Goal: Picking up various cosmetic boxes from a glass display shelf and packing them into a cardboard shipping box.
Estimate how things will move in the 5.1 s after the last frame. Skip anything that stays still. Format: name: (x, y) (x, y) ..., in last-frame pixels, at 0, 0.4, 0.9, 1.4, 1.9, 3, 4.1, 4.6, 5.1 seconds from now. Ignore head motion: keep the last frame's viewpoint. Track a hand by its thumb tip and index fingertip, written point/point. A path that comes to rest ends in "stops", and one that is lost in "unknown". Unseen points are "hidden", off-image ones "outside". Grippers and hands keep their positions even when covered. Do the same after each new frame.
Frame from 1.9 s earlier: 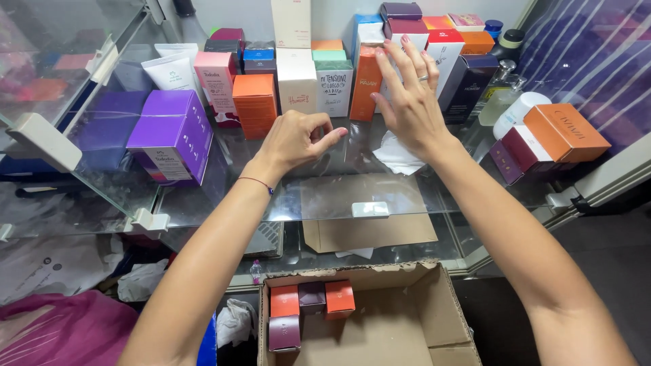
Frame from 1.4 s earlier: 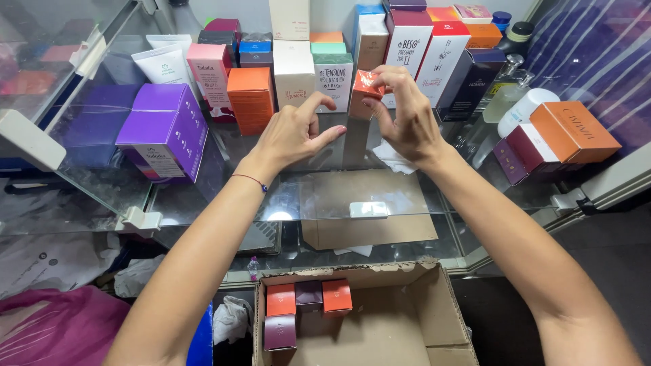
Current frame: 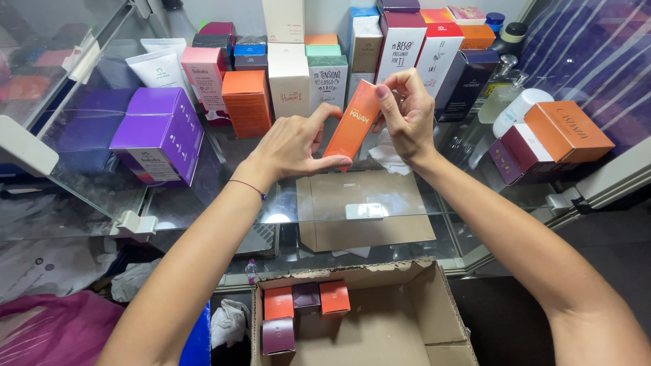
slim orange Kaiak box: (353, 124) (343, 121) (343, 124) (347, 123) (343, 123) (326, 339) (304, 317) stops
maroon and white Beso Humor box: (399, 53) (399, 53) (399, 53) (399, 53) (399, 53) (399, 53) (399, 53) (392, 64) (386, 85)
left hand: (351, 163)/(338, 118) (345, 156)/(340, 114) (330, 120)/(330, 137) (336, 134)/(329, 128) (333, 129)/(330, 126) (323, 115)/(315, 121) (324, 120)/(318, 127) (333, 134)/(317, 135) (336, 135)/(337, 111)
right hand: (379, 86)/(386, 92) (370, 98)/(377, 90) (365, 105)/(367, 87) (384, 91)/(372, 86) (371, 96)/(368, 83) (327, 352)/(321, 333) (358, 140)/(360, 136) (383, 78)/(410, 27) (377, 100)/(385, 74)

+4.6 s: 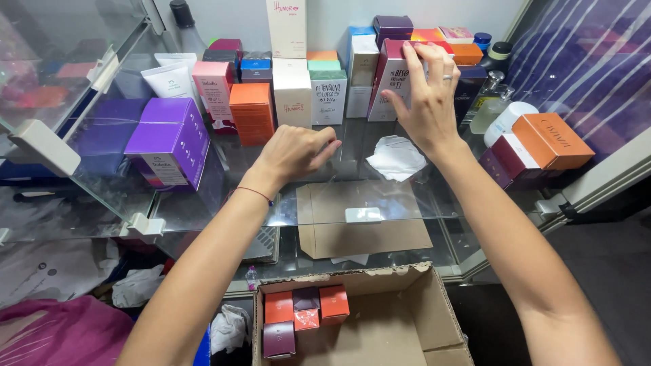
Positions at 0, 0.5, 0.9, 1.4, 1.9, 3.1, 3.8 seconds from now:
maroon and white Beso Humor box: (391, 79) (386, 98) (376, 122) (369, 129) (369, 132) (367, 138) (357, 144)
left hand: (336, 144)/(321, 144) (339, 145)/(339, 122) (343, 150)/(340, 113) (342, 155)/(331, 138) (340, 158)/(330, 142) (352, 186)/(342, 132) (335, 152)/(348, 116)
right hand: (383, 92)/(407, 46) (378, 113)/(385, 88) (389, 113)/(410, 82) (408, 101)/(398, 86) (429, 103)/(400, 93) (421, 109)/(395, 89) (401, 151)/(375, 85)

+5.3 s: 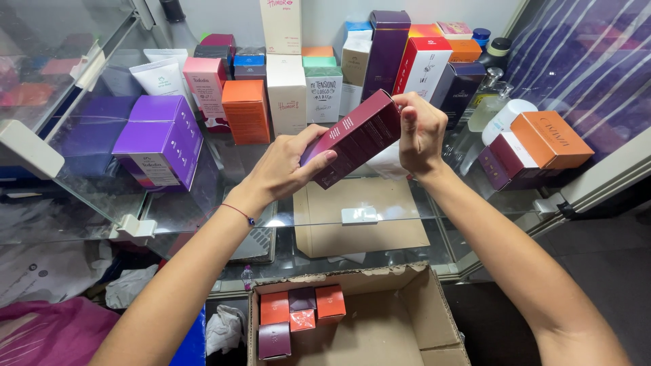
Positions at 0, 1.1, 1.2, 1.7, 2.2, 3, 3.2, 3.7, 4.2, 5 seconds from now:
maroon and white Beso Humor box: (353, 139) (410, 285) (389, 317) (364, 308) (362, 303) (360, 296) stops
slim gold and white box: (354, 73) (354, 73) (354, 73) (354, 73) (354, 73) (354, 73) (354, 73) (354, 73) (369, 82) (364, 121)
left hand: (335, 151)/(334, 138) (311, 135)/(319, 143) (310, 134)/(318, 145) (312, 132)/(316, 156) (312, 133)/(312, 162) (323, 144)/(305, 161) (325, 146)/(306, 162) (325, 147)/(303, 162) (324, 146)/(304, 163) (337, 158)/(327, 131)
right hand: (414, 110)/(384, 111) (440, 302)/(440, 248) (402, 334)/(399, 298) (380, 320)/(367, 298) (367, 307)/(365, 288) (365, 98)/(375, 52) (364, 101)/(367, 61) (356, 92)/(358, 49) (376, 79)/(386, 54) (372, 96)/(389, 73)

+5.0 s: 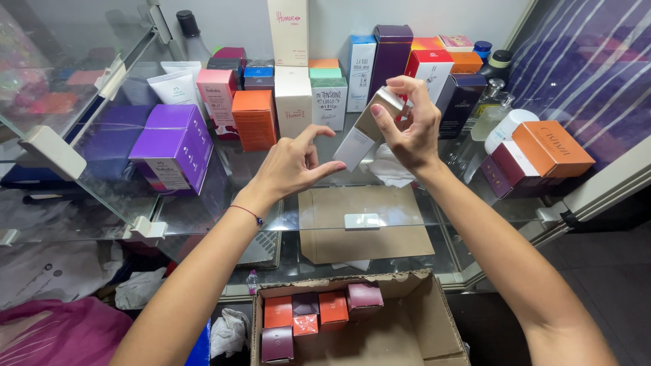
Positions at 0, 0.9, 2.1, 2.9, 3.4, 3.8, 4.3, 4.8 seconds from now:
slim gold and white box: (367, 128) (363, 142) (351, 133) (352, 141) (355, 144) (439, 220) (400, 317) (384, 307)
left hand: (341, 164)/(332, 138) (347, 181)/(334, 169) (329, 142)/(329, 164) (334, 144)/(342, 135) (334, 144)/(344, 137) (320, 135)/(336, 137) (323, 137)/(328, 151) (325, 137)/(328, 159)
right hand: (375, 105)/(392, 83) (397, 104)/(368, 96) (381, 117)/(361, 87) (390, 109)/(363, 91) (361, 125)/(358, 94) (454, 216)/(461, 172) (410, 333)/(399, 305) (408, 299)/(394, 300)

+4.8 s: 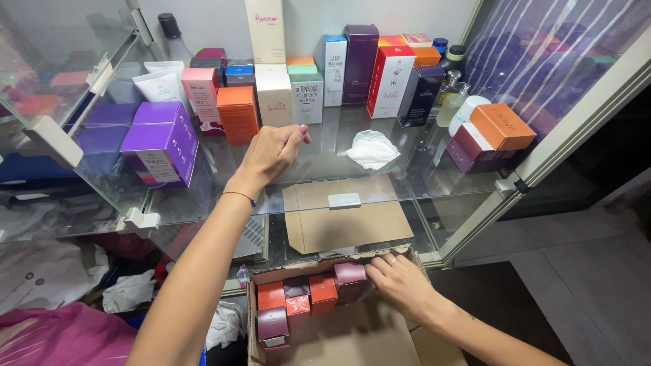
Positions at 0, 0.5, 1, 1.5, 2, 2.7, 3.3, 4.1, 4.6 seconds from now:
green and white lettered box: (307, 99) (307, 99) (307, 99) (312, 109) (335, 126) (331, 137) (330, 137) (323, 144) (332, 144)
left hand: (304, 126)/(308, 149) (306, 129)/(304, 151) (302, 129)/(305, 151) (308, 132)/(306, 146) (317, 138)/(306, 136) (314, 141)/(306, 156) (311, 133)/(303, 154) (300, 133)/(290, 163) (319, 155)/(303, 159)
right hand: (390, 275)/(378, 278) (378, 233)/(378, 232) (315, 111)/(308, 67) (320, 109)/(317, 91) (351, 116)/(353, 101) (354, 119)/(345, 112) (354, 123)/(345, 113) (337, 147)/(340, 126) (344, 131)/(337, 116)

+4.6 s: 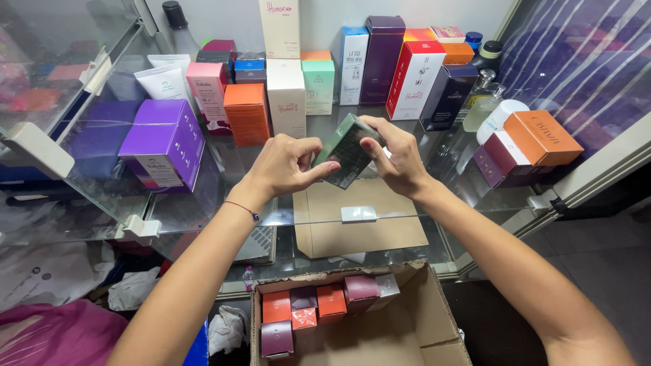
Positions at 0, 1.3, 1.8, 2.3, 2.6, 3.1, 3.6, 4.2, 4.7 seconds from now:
green and white lettered box: (348, 151) (355, 149) (367, 319) (311, 348) (305, 342) (309, 346) stops
cream Humor box: (286, 98) (286, 98) (286, 98) (286, 98) (286, 98) (286, 98) (286, 98) (287, 106) (322, 120)
left hand: (333, 163)/(316, 166) (321, 139)/(314, 161) (312, 131)/(305, 160) (313, 129)/(302, 160) (313, 129)/(302, 162) (315, 131)/(299, 162) (317, 133)/(302, 159) (313, 144)/(296, 164) (319, 140)/(306, 164)
right hand: (362, 138)/(354, 121) (370, 134)/(364, 121) (380, 323)/(370, 287) (329, 355)/(328, 342) (315, 349)/(321, 336) (304, 335)/(326, 319) (325, 124)/(324, 99) (290, 114)/(291, 72) (326, 118)/(327, 91)

